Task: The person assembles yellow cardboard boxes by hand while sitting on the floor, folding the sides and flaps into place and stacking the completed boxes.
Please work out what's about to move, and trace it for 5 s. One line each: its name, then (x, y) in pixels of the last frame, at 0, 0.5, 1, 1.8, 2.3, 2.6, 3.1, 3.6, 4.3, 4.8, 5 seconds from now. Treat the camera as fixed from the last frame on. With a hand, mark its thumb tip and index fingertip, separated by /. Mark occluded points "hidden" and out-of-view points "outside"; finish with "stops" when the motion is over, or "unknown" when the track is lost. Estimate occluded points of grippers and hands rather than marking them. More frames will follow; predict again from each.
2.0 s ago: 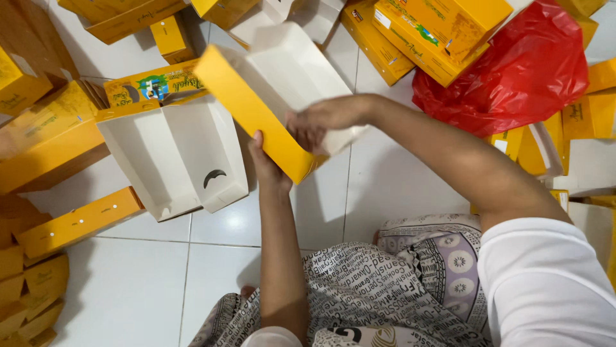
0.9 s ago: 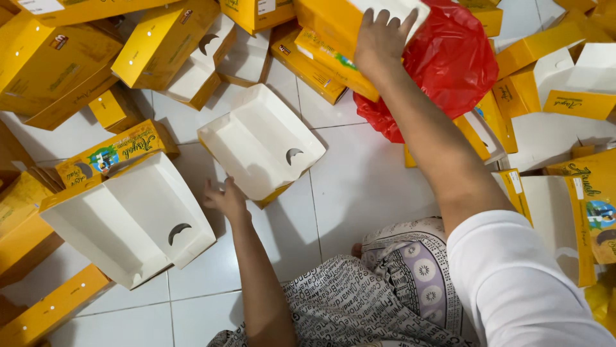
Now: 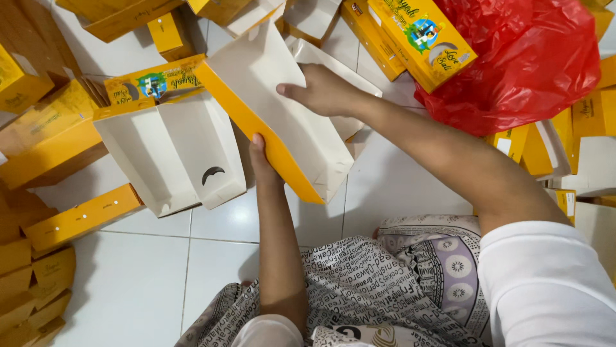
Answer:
yellow cardboard box with white inside: (342, 82) (342, 82) (298, 139) (260, 118) hidden hidden hidden hidden hidden hidden hidden
yellow cardboard box with white inside: (274, 111) (258, 82) (313, 68) (309, 104) (297, 118) (297, 118) (297, 118) (297, 118) (297, 118) hidden hidden
yellow printed cardboard box: (424, 37) (424, 37) (424, 37) (424, 37) (424, 37) (379, 62) (238, 107) (227, 122) (274, 98) (309, 95) (324, 106)
left hand: (256, 142)/(279, 127) (244, 133)/(245, 125) (287, 146)/(273, 121) (252, 128)/(268, 119) (276, 130)/(276, 116) (313, 135)/(318, 124) (236, 137)/(230, 109) (242, 124)/(276, 112) (329, 165)/(292, 160) (316, 152)/(277, 147) (309, 165)/(278, 146)
right hand: (279, 91)/(276, 86) (312, 120)/(295, 117) (306, 129)/(300, 129) (303, 189)/(308, 185) (343, 77)/(342, 59) (375, 104)/(394, 53) (315, 80)/(300, 66) (280, 96)/(276, 95) (291, 104)/(281, 103) (324, 148)/(308, 130) (347, 191)/(321, 163)

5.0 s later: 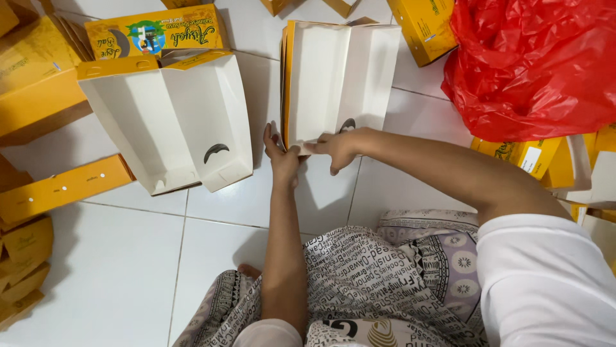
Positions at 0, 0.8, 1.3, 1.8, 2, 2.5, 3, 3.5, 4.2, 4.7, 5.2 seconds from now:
yellow cardboard box with white inside: hidden hidden hidden hidden (325, 64) (325, 64) (325, 64) (296, 94) (345, 83) (343, 87) (344, 99)
yellow printed cardboard box: (339, 82) (313, 53) (313, 53) (313, 53) (313, 53) (313, 53) (313, 53) (313, 53) hidden hidden hidden
yellow printed cardboard box: (425, 27) (380, 49) (388, 32) (211, 77) (232, 73) (259, 118) hidden (386, 49) (360, 82) (354, 87) (352, 104)
left hand: (298, 153)/(266, 131) (308, 123)/(307, 107) (294, 112)/(266, 87) (217, 106)/(186, 89) (264, 96)/(218, 80) (267, 130)/(261, 98) (213, 114)/(244, 82) (310, 133)/(271, 125) (313, 143)/(299, 128) (309, 139)/(292, 126) (306, 150)/(295, 132)
right hand: (337, 182)/(309, 152) (368, 78)/(404, 48) (392, 54)/(392, 3) (311, 71)/(296, 28) (277, 127)/(275, 41) (291, 96)/(287, 47) (310, 140)/(271, 53) (340, 60)/(349, 54) (342, 163)/(313, 133) (335, 161)/(336, 152) (281, 56)/(271, 55)

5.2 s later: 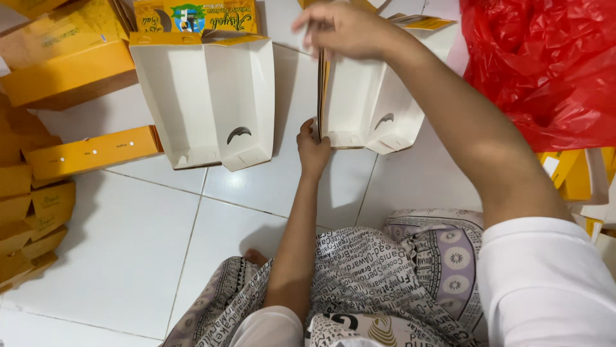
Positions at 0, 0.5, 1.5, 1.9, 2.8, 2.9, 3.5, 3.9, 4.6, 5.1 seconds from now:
yellow cardboard box with white inside: (366, 96) (364, 92) (395, 105) (395, 105) (363, 100) (359, 81) (327, 91) (350, 71) (418, 61) (387, 67)
yellow printed cardboard box: (375, 96) (375, 96) (375, 96) (375, 96) (369, 104) (364, 82) hidden hidden hidden hidden
yellow cardboard box with white inside: hidden outside (159, 12) (245, 72) (478, 33) (429, 3) (377, 46) (373, 67) hidden hidden
left hand: (322, 144)/(313, 126) (321, 135)/(306, 111) (222, 129)/(236, 81) (242, 143)/(263, 92) (332, 129)/(306, 121) (316, 134)/(303, 124) (312, 127)/(295, 123) (325, 129)/(303, 120) (339, 10)/(324, 20) unknown
right hand: (311, 47)/(301, 45) (302, 22)/outside (310, 77)/(301, 53) (303, 69)/outside (360, 12)/(366, 28) (393, 2)/(399, 5) (331, 93)/(332, 81) (340, 151)/(322, 121) (343, 93)/(351, 55) unknown

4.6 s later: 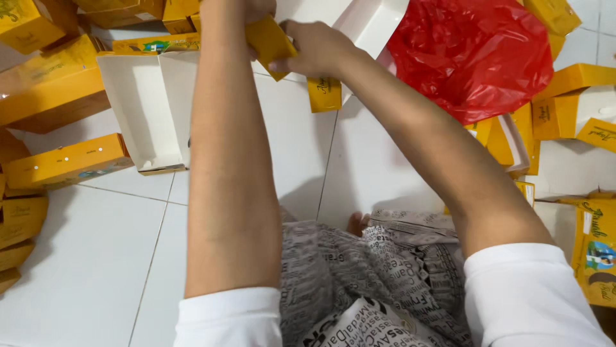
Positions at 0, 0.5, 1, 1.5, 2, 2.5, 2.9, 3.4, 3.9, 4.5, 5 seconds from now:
yellow cardboard box with white inside: (322, 39) (302, 44) (279, 51) (338, 43) (330, 33) (322, 74) (299, 60) (277, 81) (260, 46) (257, 61) (254, 46)
nested stack of open yellow boxes: (154, 111) (154, 111) (154, 111) (154, 111) (217, 69) (227, 81) (230, 105) (233, 149) (186, 130) (202, 126) (200, 116)

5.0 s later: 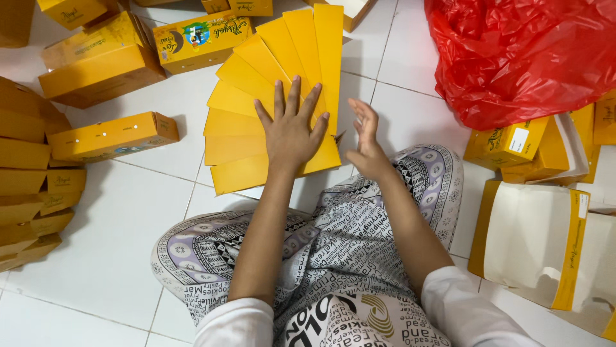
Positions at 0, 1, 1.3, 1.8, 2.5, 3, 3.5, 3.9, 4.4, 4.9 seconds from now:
yellow cardboard box with white inside: (303, 53) (303, 53) (303, 53) (303, 53) (303, 53) (303, 53) (303, 53) (309, 62) (296, 51) (286, 46)
left hand: (326, 119)/(320, 92) (327, 116)/(319, 89) (327, 115)/(319, 88) (327, 115)/(319, 89) (327, 116)/(319, 90) (323, 115)/(318, 92) (322, 115)/(314, 90) (329, 136)/(331, 115) (315, 121)/(312, 98) (151, 137)/(146, 107)
right hand: (348, 156)/(356, 106) (337, 132)/(319, 132) (337, 131)/(319, 132) (338, 131)/(320, 130) (338, 134)/(320, 132) (349, 138)/(322, 143) (323, 193)/(333, 141) (323, 183)/(325, 142) (312, 177)/(320, 127) (300, 172)/(317, 125)

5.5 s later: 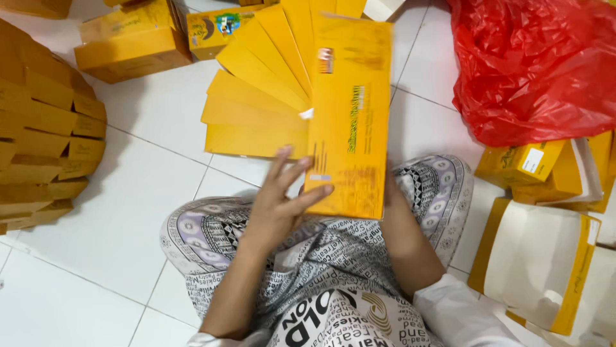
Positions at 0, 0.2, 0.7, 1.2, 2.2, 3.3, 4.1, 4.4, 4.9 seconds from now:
yellow cardboard box with white dots: (348, 116) (360, 143) (307, 170) (316, 190) (348, 190) (346, 180) (420, 118) (462, 80) (355, 43)
left hand: (302, 197)/(321, 191) (312, 199)/(310, 174) (268, 204)/(273, 175) (300, 215)/(317, 194) (325, 201)/(325, 198) (333, 219)/(335, 178) (315, 99)/(336, 77) (328, 95)/(323, 69) (327, 91)/(323, 67)
right hand: (390, 155)/(344, 128) (366, 189)/(352, 160) (389, 171)/(389, 153) (335, 197)/(342, 160) (358, 187)/(356, 160) (363, 179)/(367, 153) (401, 178)/(396, 172) (370, 102)/(379, 83) (319, 123)/(308, 102)

